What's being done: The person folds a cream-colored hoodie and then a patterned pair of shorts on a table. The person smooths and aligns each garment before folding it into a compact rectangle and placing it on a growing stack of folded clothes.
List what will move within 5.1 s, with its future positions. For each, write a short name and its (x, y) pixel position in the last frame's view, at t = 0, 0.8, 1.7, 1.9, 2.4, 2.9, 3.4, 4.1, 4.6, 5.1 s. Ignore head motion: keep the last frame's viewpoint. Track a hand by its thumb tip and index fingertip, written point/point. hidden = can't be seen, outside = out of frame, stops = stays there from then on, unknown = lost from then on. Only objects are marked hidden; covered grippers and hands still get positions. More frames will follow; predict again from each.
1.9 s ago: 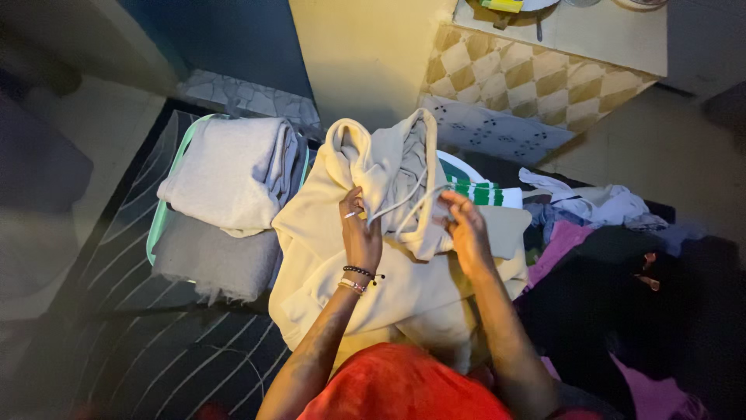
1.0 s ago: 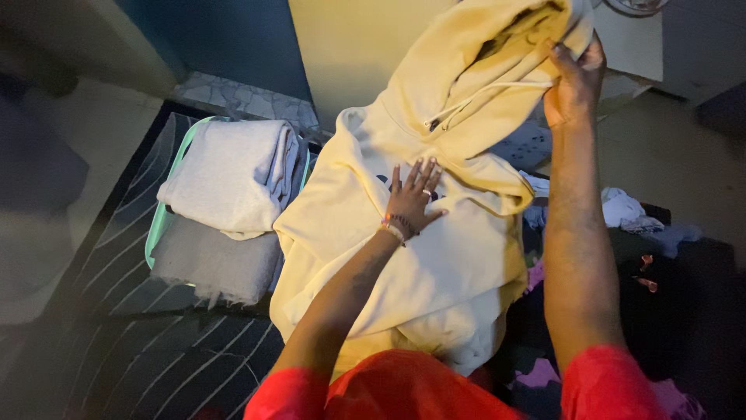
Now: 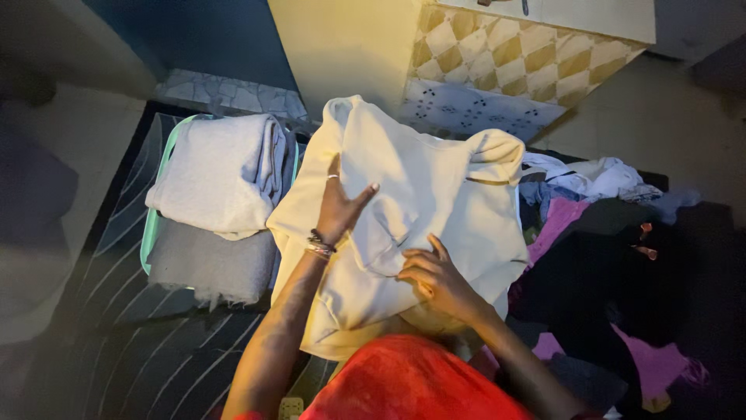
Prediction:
cream hoodie: (399, 228) (391, 227) (392, 229) (389, 225) (388, 227) (382, 228) (388, 230) (390, 225) stops
left hand: (374, 188)/(339, 156) (390, 235)/(378, 215) (373, 229)/(363, 221) (348, 219)/(338, 214) (356, 217)/(342, 215) (375, 243)/(354, 229) (354, 255)/(347, 253) (355, 272)/(370, 247) (363, 279)/(382, 256) (387, 258)/(390, 229)
right hand: (415, 282)/(402, 274) (410, 226)/(407, 209) (397, 235)/(406, 198) (395, 226)/(415, 192) (402, 221)/(425, 190) (389, 199)/(371, 199) (351, 198)/(337, 196) (428, 216)/(414, 213) (433, 225)/(426, 220) (402, 211)/(394, 191)

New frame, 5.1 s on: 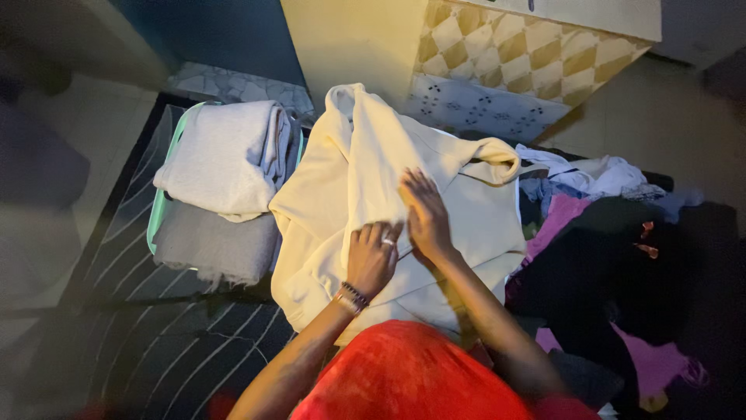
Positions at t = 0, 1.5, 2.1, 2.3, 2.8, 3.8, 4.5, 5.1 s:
cream hoodie: (396, 213) (391, 205) (392, 207) (390, 214) (384, 212) (371, 206) (381, 208) (400, 220)
left hand: (395, 249)/(398, 220) (294, 273)/(275, 259) (298, 285)/(281, 272) (329, 303)/(320, 274) (276, 212)/(282, 218) (276, 296)/(272, 285) (316, 306)/(330, 299) (338, 106)/(341, 96)
right hand: (411, 202)/(404, 182) (385, 245)/(390, 207) (372, 292)/(362, 279) (350, 290)/(342, 266) (339, 274)/(339, 257) (313, 268)/(317, 235) (361, 287)/(359, 272) (393, 302)/(391, 294)

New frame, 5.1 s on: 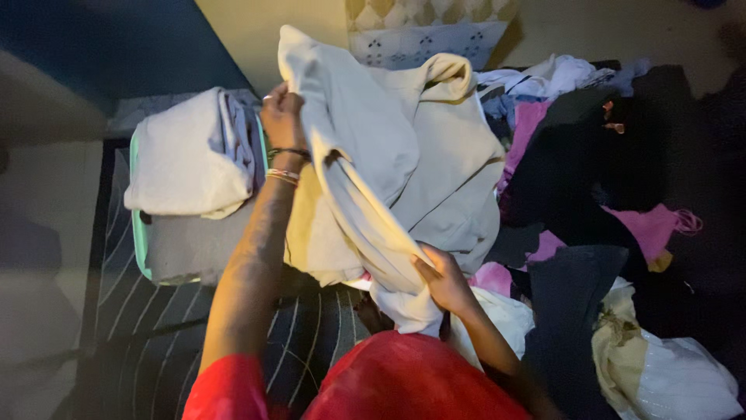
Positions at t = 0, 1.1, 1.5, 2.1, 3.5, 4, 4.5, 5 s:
cream hoodie: (390, 181) (449, 170) (439, 170) (438, 171) (434, 175) (432, 185) (427, 199) (432, 213)
left hand: (293, 93)/(292, 83) (453, 164)/(440, 117) (443, 162)/(431, 120) (436, 175)/(425, 139) (398, 239)/(401, 232) (394, 287)/(368, 252) (377, 333)/(362, 286) (337, 350)/(339, 344)
right hand: (410, 259)/(406, 253) (505, 248)/(519, 226) (431, 211)/(451, 177) (469, 265)/(476, 254) (480, 247)/(469, 241) (468, 302)/(455, 286) (479, 296)/(483, 278) (493, 300)/(491, 277)

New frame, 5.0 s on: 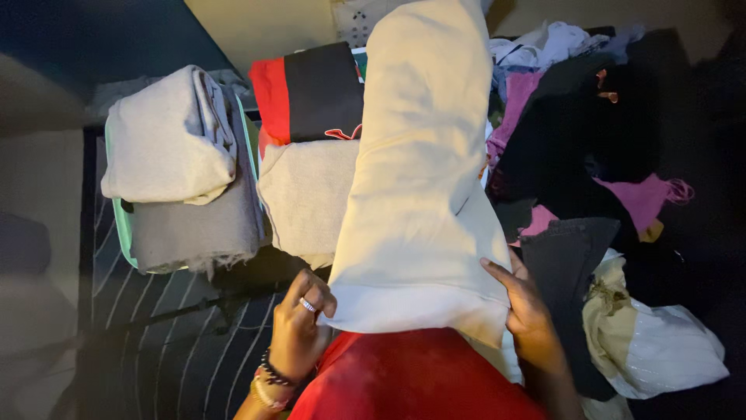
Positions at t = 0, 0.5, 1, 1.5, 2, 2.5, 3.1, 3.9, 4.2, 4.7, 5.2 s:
cream hoodie: (422, 175) (428, 164) (447, 99) (445, 91) (454, 85) (446, 86) (445, 90) (457, 80) (474, 117) (454, 134) (443, 116)
left hand: (327, 316)/(328, 309) (374, 263)/(389, 230) (415, 150)/(405, 157) (403, 119)/(396, 143) (410, 86)/(405, 115) (405, 124)/(386, 148) (384, 177)/(413, 147) (426, 153)/(427, 103) (405, 122)/(384, 79) (437, 131)/(376, 101) (392, 88)/(357, 93)
right hand: (485, 263)/(483, 241) (501, 254)/(481, 250) (564, 180)/(551, 161) (469, 164)/(512, 126) (526, 128)/(514, 124) (501, 129)/(503, 104) (437, 127)/(424, 104) (509, 151)/(511, 119) (568, 128)/(534, 114) (507, 116)/(492, 112) (490, 123)/(517, 94)

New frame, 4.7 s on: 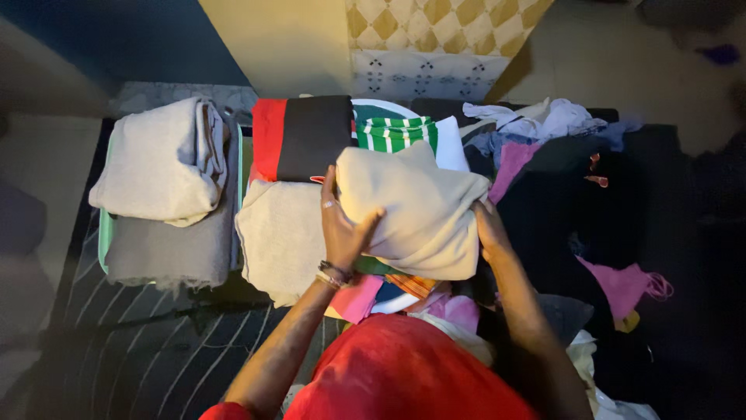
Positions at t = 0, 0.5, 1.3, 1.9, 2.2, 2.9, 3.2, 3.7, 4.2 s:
cream hoodie: (411, 210) (400, 192) (397, 187) stops
left hand: (384, 212)/(332, 172) (355, 159)/(326, 154) (396, 180)/(389, 138) (386, 168)/(389, 136) (385, 168)/(387, 134) (388, 172)/(390, 134) (387, 170)/(387, 133) (386, 171)/(388, 134) (399, 164)/(388, 127)
right hand: (472, 198)/(461, 189) (443, 210)/(474, 187) (448, 204)/(456, 195) (462, 204)/(469, 201) (466, 207)/(473, 203) (443, 239)/(444, 226) (455, 205)/(473, 192) (468, 171)/(468, 189) (437, 140)/(458, 138)

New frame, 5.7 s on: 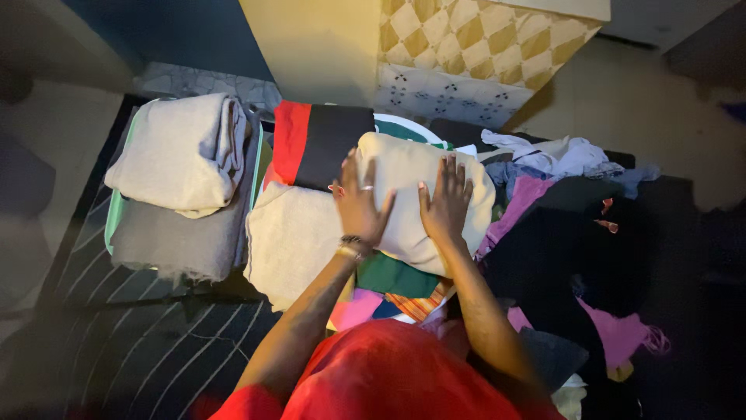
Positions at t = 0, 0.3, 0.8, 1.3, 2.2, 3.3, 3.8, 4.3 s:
cream hoodie: (420, 201) (421, 201) (422, 201) (400, 225) (169, 197) (149, 209) (167, 209) (155, 209)
left hand: (390, 193)/(370, 161) (380, 198)/(345, 179) (377, 186)/(372, 181) (345, 216)/(344, 209) (87, 210)/(109, 201) (177, 202)/(142, 167) (175, 204)/(160, 167) (164, 208)/(147, 171)
right hand: (421, 185)/(445, 158) (459, 202)/(509, 196) (466, 223)/(455, 222) (452, 249)/(443, 239) (227, 212)/(242, 200) (177, 213)/(166, 175) (179, 204)/(171, 169) (187, 208)/(178, 181)

